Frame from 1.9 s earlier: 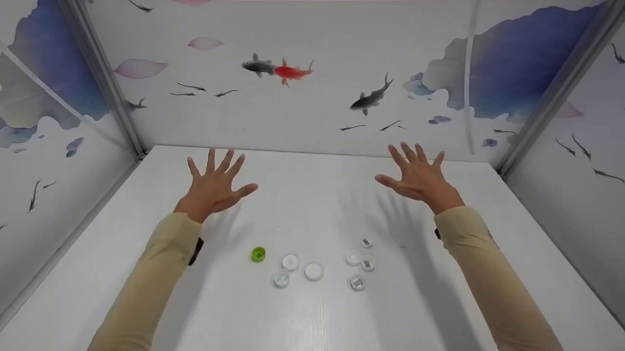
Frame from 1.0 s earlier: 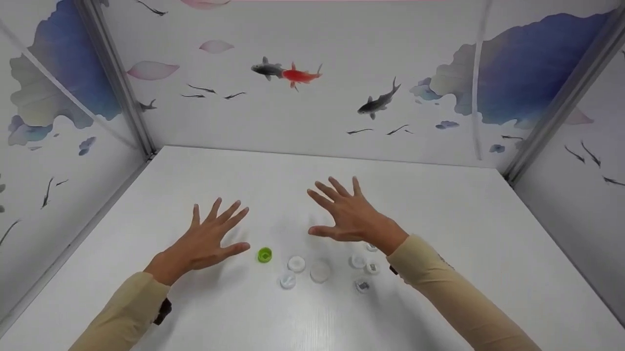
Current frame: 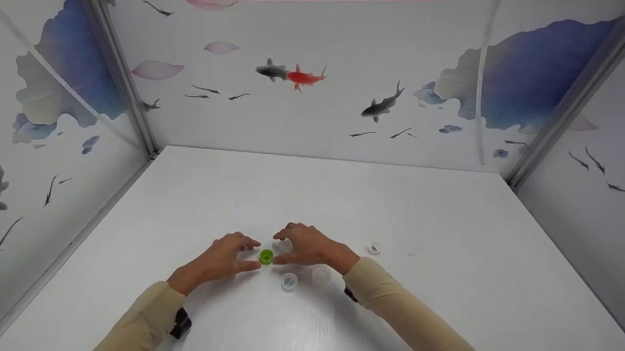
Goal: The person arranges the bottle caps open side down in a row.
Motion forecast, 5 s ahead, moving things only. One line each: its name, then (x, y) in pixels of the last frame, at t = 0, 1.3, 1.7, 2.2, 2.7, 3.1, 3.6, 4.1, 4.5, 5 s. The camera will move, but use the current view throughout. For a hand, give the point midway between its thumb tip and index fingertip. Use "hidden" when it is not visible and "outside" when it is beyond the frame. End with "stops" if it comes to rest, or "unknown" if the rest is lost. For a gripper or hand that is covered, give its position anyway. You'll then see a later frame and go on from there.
green bottle cap: (266, 257) (266, 234) (285, 203) (307, 194) (306, 196) (310, 201) stops
left hand: (266, 257) (271, 236) (290, 208) (311, 199) (310, 201) (314, 205) (314, 194) (317, 203) stops
right hand: (279, 252) (275, 236) (294, 207) (314, 197) (324, 191) (319, 202) stops

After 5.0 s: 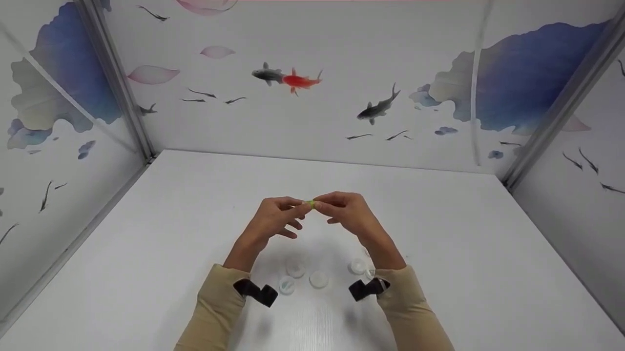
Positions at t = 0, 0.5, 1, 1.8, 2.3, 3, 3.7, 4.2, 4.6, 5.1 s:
green bottle cap: (310, 203) (301, 208) (275, 215) (246, 218) (242, 222) stops
left hand: (315, 208) (306, 213) (282, 220) (251, 220) (247, 223) (243, 214) (279, 249) (291, 259) (295, 264) (296, 267)
right hand: (320, 205) (311, 209) (284, 217) (255, 218) (252, 222) (275, 207) (304, 246) (307, 265) stops

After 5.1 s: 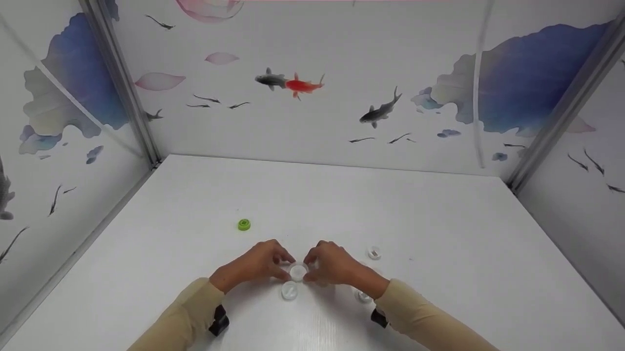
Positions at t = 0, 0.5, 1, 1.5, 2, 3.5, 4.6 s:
plain white bottle cap: (299, 272) (299, 256) (312, 218) (314, 205) (312, 202) (317, 206) (317, 208)
left hand: (299, 270) (301, 254) (313, 219) (315, 206) (314, 204) (313, 207) (320, 211)
right hand: (310, 272) (311, 255) (321, 220) (325, 208) (322, 206) (330, 208) (330, 208)

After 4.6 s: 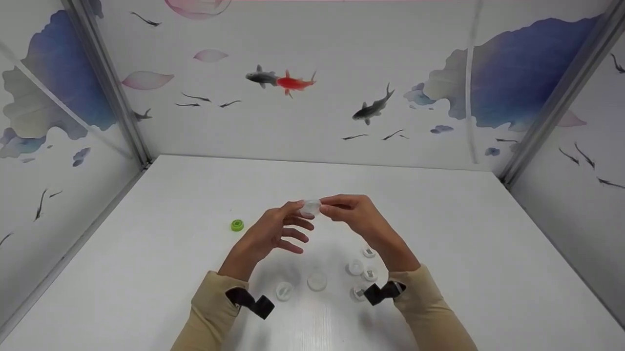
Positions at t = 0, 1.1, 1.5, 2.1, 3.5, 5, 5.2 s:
plain white bottle cap: (311, 208) (314, 205) (312, 206) (279, 203) (255, 222) stops
left hand: (313, 211) (317, 208) (314, 209) (283, 207) (258, 225) (284, 292) (287, 292)
right hand: (323, 207) (325, 205) (321, 208) (288, 205) (266, 222) (299, 288) (295, 292)

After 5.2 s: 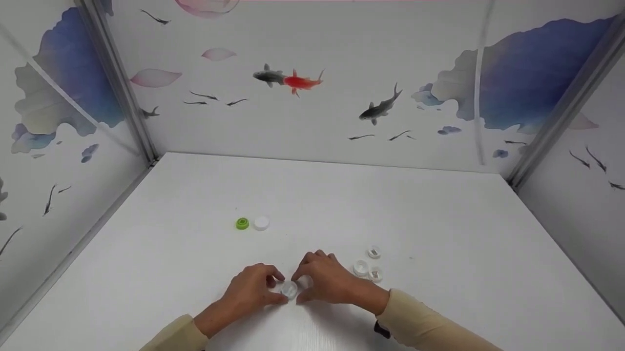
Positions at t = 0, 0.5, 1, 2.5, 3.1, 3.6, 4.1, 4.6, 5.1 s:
white bottle cap with green logo: (289, 290) (298, 270) (325, 219) (338, 213) (339, 216) (336, 218) (338, 213) (338, 218) (315, 216)
left hand: (291, 292) (304, 272) (329, 222) (340, 213) (336, 218) (339, 223) (339, 220) (344, 224) (320, 220)
right hand: (299, 292) (308, 271) (334, 222) (348, 216) (348, 218) (347, 219) (350, 213) (348, 218) (324, 217)

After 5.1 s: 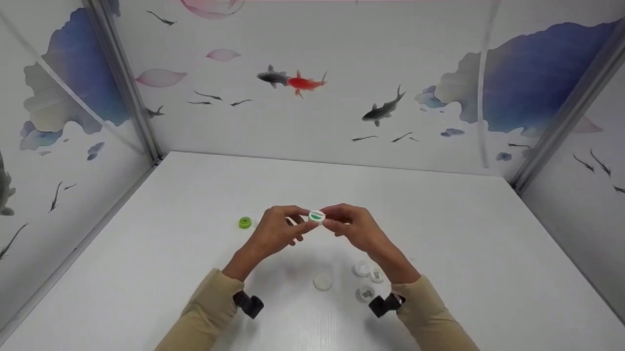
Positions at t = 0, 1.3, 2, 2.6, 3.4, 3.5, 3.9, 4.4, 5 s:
white bottle cap with green logo: (316, 216) (282, 223) stops
large off-white bottle cap: (322, 281) (322, 281) (322, 281) (322, 281) (324, 280) (323, 280) (329, 261) (341, 231) (344, 211)
left hand: (321, 221) (283, 226) (292, 221) (305, 254) (324, 282) (325, 282) (332, 264) (342, 235) (346, 216)
right hand: (325, 218) (292, 223) (301, 226) (332, 265) (335, 281) (334, 280) (338, 263) (351, 232) (355, 212)

